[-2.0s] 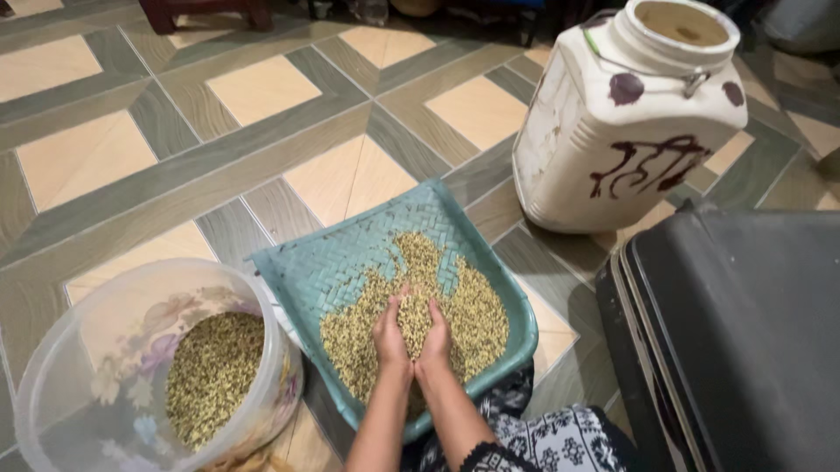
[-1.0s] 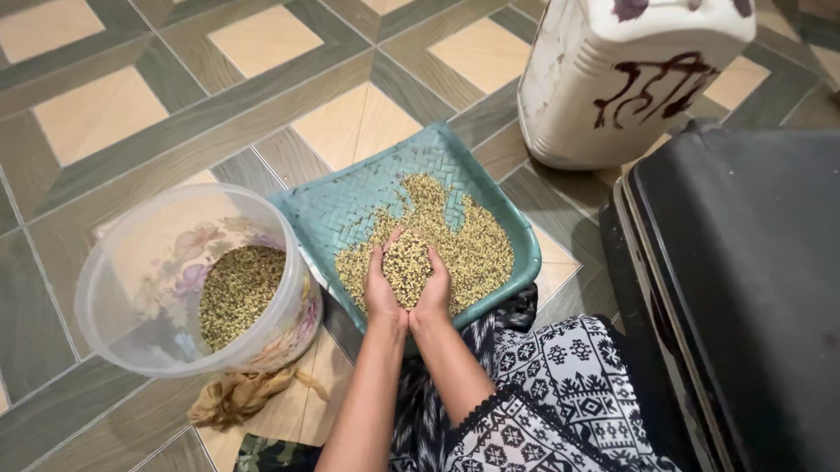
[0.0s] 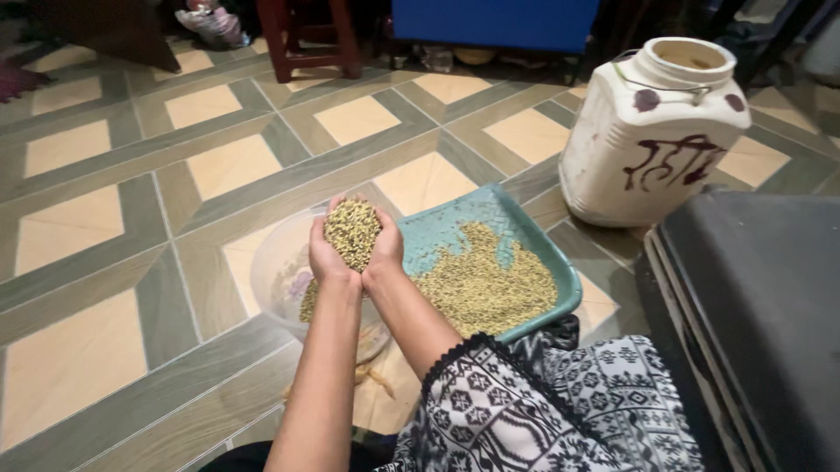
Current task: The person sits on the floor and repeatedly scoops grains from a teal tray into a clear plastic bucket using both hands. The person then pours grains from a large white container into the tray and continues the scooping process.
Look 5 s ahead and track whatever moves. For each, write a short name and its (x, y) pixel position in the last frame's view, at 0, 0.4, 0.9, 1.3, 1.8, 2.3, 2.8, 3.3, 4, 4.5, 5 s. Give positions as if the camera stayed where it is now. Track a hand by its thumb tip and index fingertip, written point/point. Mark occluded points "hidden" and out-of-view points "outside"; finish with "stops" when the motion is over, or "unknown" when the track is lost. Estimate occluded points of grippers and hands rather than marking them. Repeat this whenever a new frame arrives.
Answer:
yellow-green grains: (352, 231) (331, 287) (480, 286) (480, 286) (480, 286) (482, 286) (483, 290) (487, 277) (484, 278) (481, 272) (474, 254)
left hand: (320, 218)/(340, 195) (272, 247)/(304, 237) (274, 234)/(298, 232) (307, 224)/(301, 229) (484, 291)/(477, 309) (472, 286)/(469, 293) (453, 266)/(468, 264) (468, 252)/(483, 244) (467, 249)/(485, 239) (465, 243)/(483, 231) (453, 236)/(473, 223)
right hand: (377, 214)/(357, 198) (361, 218)/(342, 235) (305, 232)/(298, 232) (341, 205)/(324, 196) (506, 299)/(505, 302) (509, 284)/(504, 286) (512, 281)/(507, 289) (511, 265)/(495, 257) (513, 262)/(497, 255) (512, 255)/(495, 244) (508, 244)/(488, 228)

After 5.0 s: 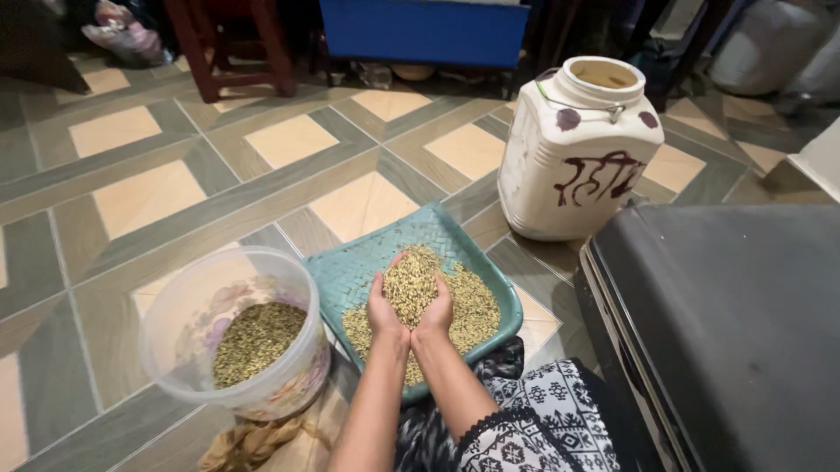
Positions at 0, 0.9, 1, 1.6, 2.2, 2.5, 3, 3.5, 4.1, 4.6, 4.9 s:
yellow-green grains: (409, 286) (270, 326) (272, 327) (424, 310) (424, 310) (429, 310) (429, 317) (432, 321) (422, 309) stops
left hand: (377, 275)/(398, 258) (212, 298)/(233, 288) (216, 295)/(235, 292) (280, 269)/(266, 248) (405, 314)/(368, 310) (411, 293)/(406, 288) (421, 293)/(411, 316) (399, 287)/(421, 289) (398, 293)/(412, 287) (399, 289)/(412, 283) (397, 289)/(412, 280)
right hand: (437, 278)/(415, 262) (263, 278)/(246, 288) (259, 278)/(245, 288) (335, 249)/(330, 244) (448, 303)/(473, 293) (453, 293)/(453, 295) (456, 289)/(442, 306) (470, 307)/(447, 305) (445, 301)/(429, 297) stops

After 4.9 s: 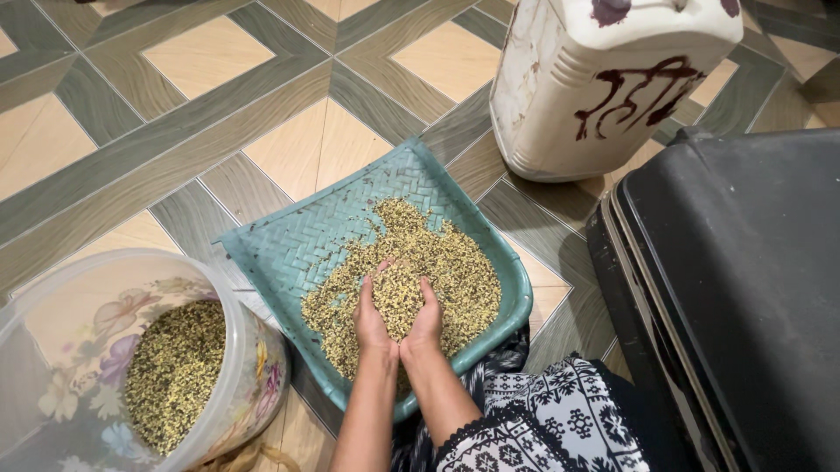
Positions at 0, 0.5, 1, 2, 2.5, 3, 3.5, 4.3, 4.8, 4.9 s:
yellow-green grains: (398, 300) (397, 297) (386, 277) (214, 259) (199, 320) (405, 295) (405, 295) (405, 295) (393, 297) (411, 302)
left hand: (364, 279)/(384, 263) (361, 278)/(382, 261) (344, 271)/(372, 249) (97, 276)/(134, 238) (119, 336)/(151, 313) (56, 336)/(82, 324) outside (420, 363)/(416, 359) (352, 268)/(323, 258) (390, 267)/(366, 250)
right hand: (425, 281)/(405, 273) (427, 279)/(403, 267) (424, 266)/(395, 252) (225, 253)/(174, 242) (203, 297)/(170, 300) (144, 303)/(171, 278) (86, 379)/(89, 322) (429, 348)/(433, 349) (418, 259)/(429, 243) (416, 260)/(426, 243)

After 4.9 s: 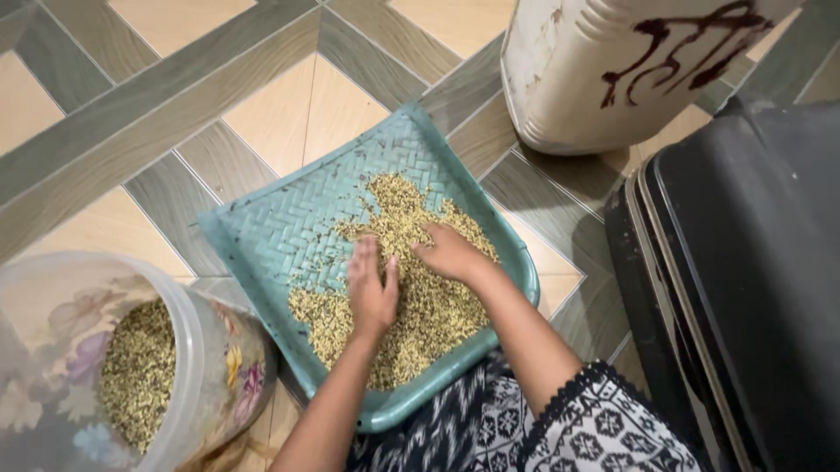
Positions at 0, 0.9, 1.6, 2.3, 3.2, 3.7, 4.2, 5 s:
yellow-green grains: (409, 288) (400, 274) (401, 293) (389, 303) (391, 322) (383, 327) (387, 319) (382, 312)
left hand: (385, 254)/(358, 233) (399, 174)/(375, 144) (434, 285)/(434, 266) (349, 287)/(360, 274) (308, 307)/(345, 302) (336, 300)/(361, 297) (315, 304)/(351, 292) (343, 296)/(370, 277)
right hand: (414, 246)/(427, 223) (412, 236)/(431, 215) (428, 247)/(435, 234) (405, 278)/(407, 293) (444, 282)/(417, 300) (415, 284)/(402, 294) (448, 286)/(415, 296) (412, 291)/(395, 284)

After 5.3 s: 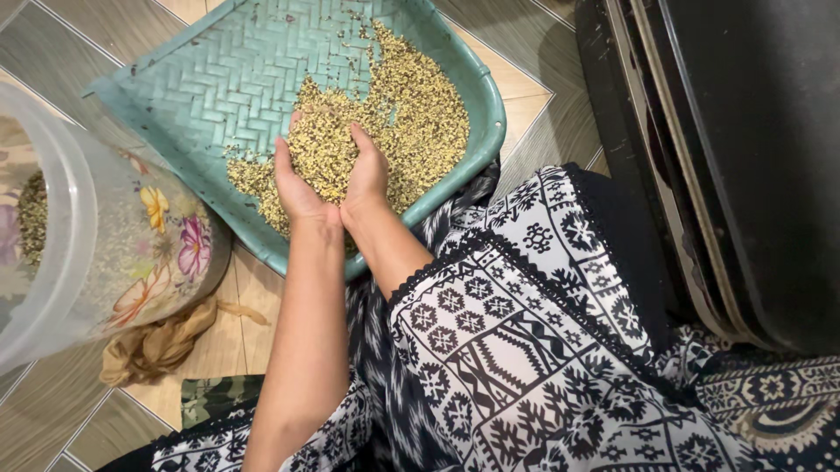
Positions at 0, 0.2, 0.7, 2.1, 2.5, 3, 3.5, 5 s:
yellow-green grains: (322, 152) (327, 152) (328, 135) (29, 84) (75, 193) (353, 142) stops
left hand: (280, 140)/(300, 112) (287, 143)/(308, 119) (267, 114)/(289, 90) outside outside outside outside (319, 167)/(307, 180)
right hand: (357, 126)/(336, 123) (358, 130)/(337, 127) (350, 105)/(321, 89) (22, 40)/outside (87, 136)/(31, 145) outside outside (424, 134)/(434, 134)

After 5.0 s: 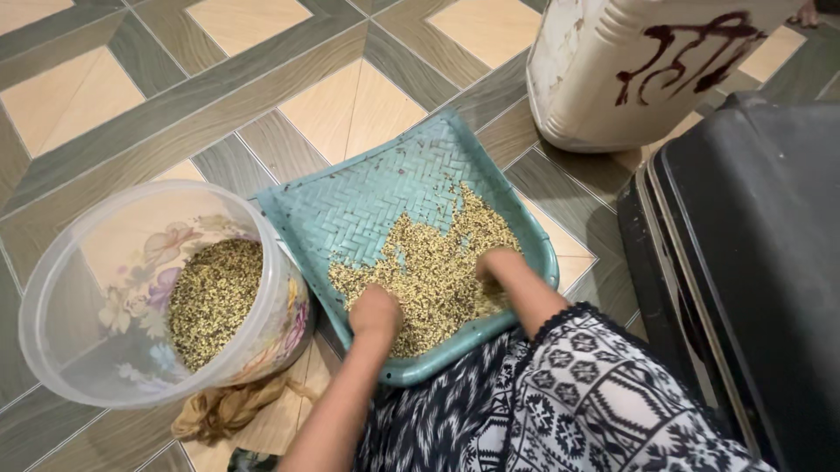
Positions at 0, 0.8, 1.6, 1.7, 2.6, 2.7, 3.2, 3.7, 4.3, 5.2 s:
yellow-green grains: (427, 278) (427, 280) (416, 272) (414, 273) (415, 267) (414, 267) (414, 269) (398, 251) (155, 255) (408, 326)
left hand: (393, 293)/(379, 301) (389, 253)/(405, 267) (386, 257)/(406, 248) (383, 257)/(402, 247) (375, 254)/(400, 232) (375, 254)/(400, 232) (373, 255)/(401, 230) (342, 233)/(383, 200) (99, 248)/(136, 203) (145, 305)/(122, 277)
right hand: (484, 280)/(492, 281) (452, 255)/(444, 261) (441, 257)/(424, 253) (441, 256)/(424, 251) (448, 251)/(425, 236) (448, 249)/(424, 236) (450, 252)/(426, 236) (449, 232)/(416, 206) (197, 212)/(158, 209) (292, 269)/(285, 236)

